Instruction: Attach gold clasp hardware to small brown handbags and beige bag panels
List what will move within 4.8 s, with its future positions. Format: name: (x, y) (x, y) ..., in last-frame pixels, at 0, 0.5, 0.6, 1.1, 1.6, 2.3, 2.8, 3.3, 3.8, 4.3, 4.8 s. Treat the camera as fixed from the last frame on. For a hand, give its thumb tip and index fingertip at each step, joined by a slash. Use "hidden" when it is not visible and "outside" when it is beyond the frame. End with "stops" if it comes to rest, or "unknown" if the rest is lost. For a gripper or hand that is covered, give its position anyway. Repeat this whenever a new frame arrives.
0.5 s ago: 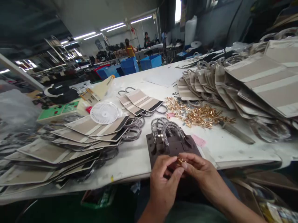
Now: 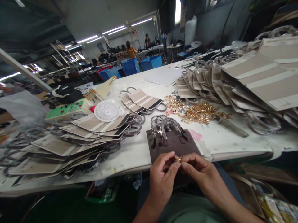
small brown handbag: (177, 151) (177, 151) (177, 151) (177, 151) (177, 151) (177, 151) (177, 151) (175, 158) (178, 160) (182, 157) (185, 159)
gold clasp: (178, 159) (179, 165) (180, 169) (179, 163) (179, 163) (181, 170) (179, 157) (181, 146) (184, 143) (183, 137) (180, 138)
left hand: (177, 163)/(175, 155) (176, 164)/(173, 152) (178, 166)/(175, 151) (180, 165)/(178, 158) (178, 165)/(179, 161) (179, 173)/(181, 167) (172, 161)/(169, 152) (162, 151)/(153, 137) (174, 146)/(172, 142) (170, 141)/(173, 139) (169, 142)/(173, 140)
right hand: (182, 163)/(182, 165) (183, 164)/(178, 162) (182, 164)/(176, 167) (182, 163)/(184, 169) (180, 166)/(185, 171) (181, 164)/(184, 174) (181, 158)/(178, 156) (181, 146)/(181, 144) (184, 144)/(183, 143) (186, 139)/(181, 136) (182, 140)/(177, 138)

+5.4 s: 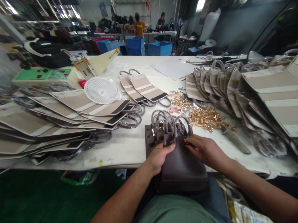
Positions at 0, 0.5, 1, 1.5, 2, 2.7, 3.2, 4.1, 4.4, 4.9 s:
small brown handbag: (183, 164) (182, 162) (181, 161) (182, 162) (183, 163) (188, 164) (200, 171) (194, 173) (188, 171) (175, 175)
small gold fitting: hidden hidden hidden hidden hidden hidden hidden (206, 130) (208, 132) (174, 145)
left hand: (177, 146)/(178, 146) (176, 146)/(177, 144) (175, 145)/(177, 144) (176, 145)/(177, 144) (175, 146)/(177, 144) (176, 143)/(176, 141) (174, 146)/(169, 139) (165, 142)/(167, 141) (163, 142)/(166, 139) (164, 146)/(166, 141)
right hand: (188, 146)/(184, 144) (188, 145)/(183, 145) (187, 144)/(184, 145) (186, 145)/(183, 145) (183, 145)/(180, 143) (182, 145)/(175, 143) (209, 129)/(206, 127) (208, 131)/(208, 133) (208, 134)/(210, 135) (174, 149)/(174, 143)

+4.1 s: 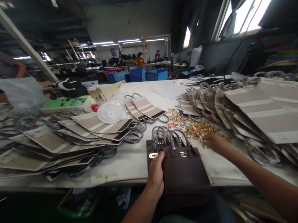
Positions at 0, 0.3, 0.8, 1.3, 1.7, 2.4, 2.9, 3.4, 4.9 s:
small brown handbag: (184, 173) (182, 174) (174, 180) (174, 182) (175, 179) (175, 179) (176, 179) (179, 179) (184, 173)
small gold fitting: (203, 142) (201, 142) (172, 156) (173, 157) (173, 160) (172, 157) (171, 157) (172, 155) hidden
left hand: (163, 152)/(166, 153) (162, 152)/(165, 151) (162, 156)/(165, 152) (163, 158)/(167, 155) (161, 156)/(165, 153) (164, 157)/(168, 155) (168, 157)/(169, 153) (167, 157)/(168, 154) (190, 148)/(188, 147)
right hand: (205, 143)/(205, 145) (200, 144)/(204, 146) (172, 159)/(172, 154) (172, 159)/(174, 156) (174, 161)/(176, 158) (172, 158)/(173, 156) (171, 157)/(170, 156) (173, 157)/(171, 156) (209, 155)/(208, 156)

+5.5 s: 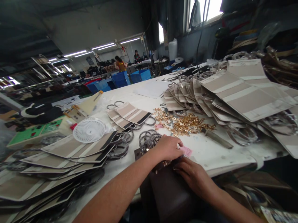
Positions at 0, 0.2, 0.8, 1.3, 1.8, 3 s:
small brown handbag: (171, 186) (171, 188) (177, 186) (177, 188) (177, 189) (180, 191)
left hand: (183, 152)/(183, 149) (191, 146)/(185, 147) (181, 162)/(174, 153) (181, 166)/(174, 152) (178, 164)/(176, 146) (182, 158)/(185, 141)
right hand: (178, 169)/(173, 169) (177, 166)/(175, 165) (187, 156)/(187, 157) (188, 160)/(184, 157) (191, 163)/(187, 158) (191, 161)/(185, 156)

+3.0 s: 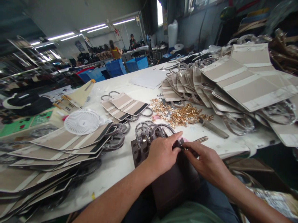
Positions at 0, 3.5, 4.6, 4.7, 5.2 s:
small brown handbag: (175, 180) (153, 161) (165, 175) (165, 178) (162, 179)
left hand: (178, 148)/(182, 131) (143, 168)/(135, 154) (145, 163)/(136, 155) (145, 164)/(135, 155) (146, 157)/(142, 149)
right hand: (186, 151)/(181, 146) (166, 161)/(171, 146) (181, 126)/(182, 125) (183, 127)/(183, 126) (163, 155)/(163, 147)

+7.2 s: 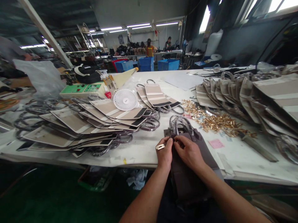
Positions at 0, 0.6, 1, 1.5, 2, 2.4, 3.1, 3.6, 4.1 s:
small brown handbag: (188, 167) (188, 169) (188, 167) (187, 166) (189, 155) (196, 150) (195, 152) (193, 158) (195, 157)
small gold fitting: hidden hidden hidden hidden hidden hidden (201, 127) (199, 143) hidden
left hand: (172, 139)/(172, 138) (170, 140)/(171, 139) (168, 139)/(169, 138) (168, 140)/(169, 139) (167, 138)/(163, 136) (176, 139)/(171, 129) (197, 136)/(196, 135) (196, 135)/(197, 135) (222, 126)/(215, 134)
right hand: (176, 143)/(174, 140) (176, 142)/(173, 140) (175, 143)/(173, 141) (173, 141)/(173, 138) (201, 135)/(199, 136) (206, 127)/(205, 128) (202, 131)/(200, 130) (203, 143)/(203, 144) (192, 146)/(191, 147)

